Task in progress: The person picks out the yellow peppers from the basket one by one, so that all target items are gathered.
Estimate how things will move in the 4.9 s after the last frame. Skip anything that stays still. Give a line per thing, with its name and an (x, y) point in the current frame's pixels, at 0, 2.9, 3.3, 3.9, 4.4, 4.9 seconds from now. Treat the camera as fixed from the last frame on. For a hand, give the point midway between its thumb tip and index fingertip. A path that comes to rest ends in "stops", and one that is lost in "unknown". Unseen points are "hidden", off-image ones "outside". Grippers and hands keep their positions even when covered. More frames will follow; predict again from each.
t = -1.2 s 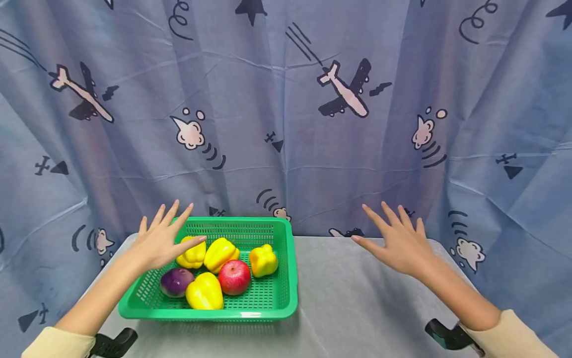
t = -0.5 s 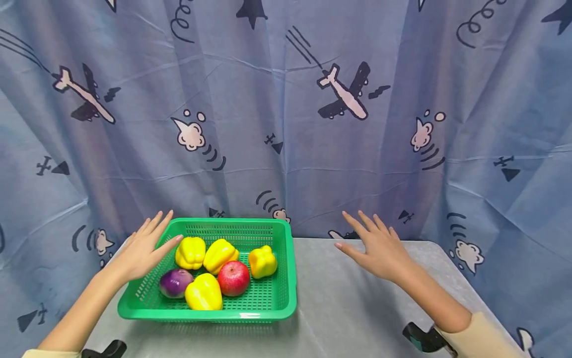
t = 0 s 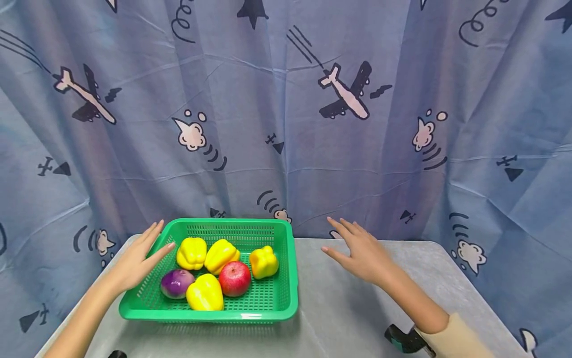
right hand: (334, 233) (276, 247) (272, 249) (269, 254) (266, 257) (261, 255)

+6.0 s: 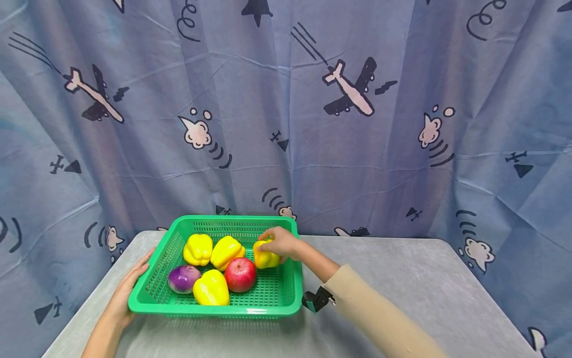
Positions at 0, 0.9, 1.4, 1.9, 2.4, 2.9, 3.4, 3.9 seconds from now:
yellow bell pepper: (267, 254) (266, 249) (268, 247) (267, 248) (271, 251) (275, 253) (280, 253) (287, 251)
right hand: (268, 245) (268, 240) (272, 238) (272, 239) (277, 245) (281, 247) (286, 250) (295, 248)

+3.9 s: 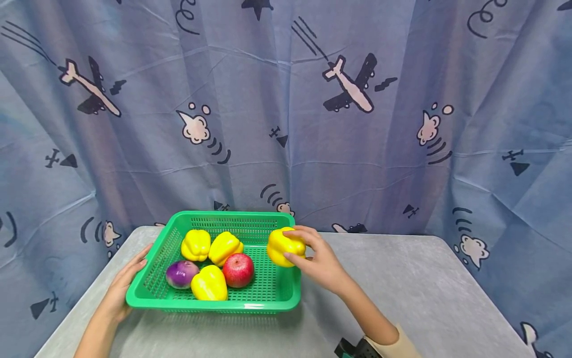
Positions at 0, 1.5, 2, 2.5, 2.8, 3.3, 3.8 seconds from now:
yellow bell pepper: (286, 248) (321, 238) (325, 241) (328, 241) (330, 243) (331, 246) (331, 252)
right hand: (294, 244) (330, 237) (333, 239) (337, 240) (339, 241) (340, 244) (340, 250)

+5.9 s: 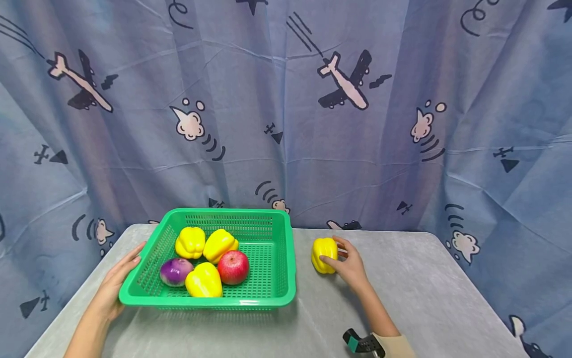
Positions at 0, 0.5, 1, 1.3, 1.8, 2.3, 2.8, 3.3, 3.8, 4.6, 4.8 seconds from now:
right hand: (337, 246) (336, 249) (336, 250) (336, 250) (339, 247) (343, 240) (346, 236) (344, 235) (338, 234) (320, 231) (316, 231)

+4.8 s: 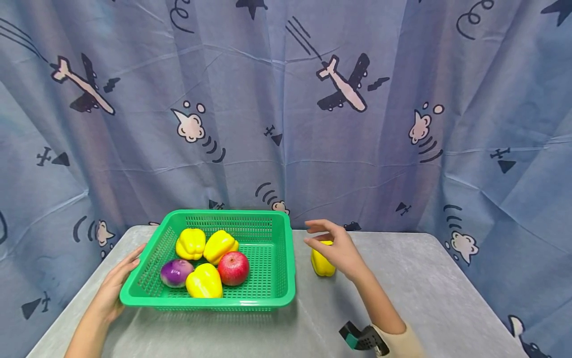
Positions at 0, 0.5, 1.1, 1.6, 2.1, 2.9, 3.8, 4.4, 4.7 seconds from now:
right hand: (315, 231) (300, 231) (277, 234) (264, 238) (255, 240) (239, 243) (223, 241) (213, 253) (213, 259)

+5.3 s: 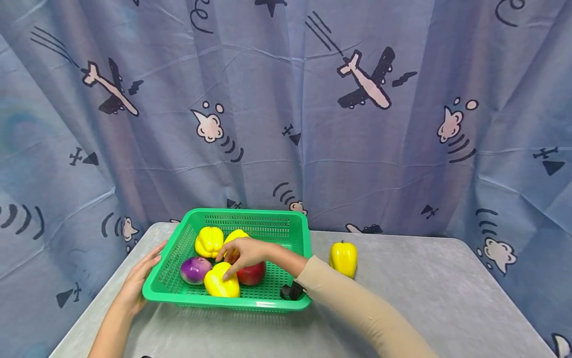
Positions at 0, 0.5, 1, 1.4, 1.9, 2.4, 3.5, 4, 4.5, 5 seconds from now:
yellow bell pepper: (222, 281) (221, 281) (222, 281) (223, 281) (222, 277) (219, 272) (225, 264) (230, 262) (239, 257) (247, 254)
right hand: (231, 270) (233, 274) (232, 275) (232, 275) (232, 269) (231, 262) (236, 254) (242, 251) (250, 247) (260, 242)

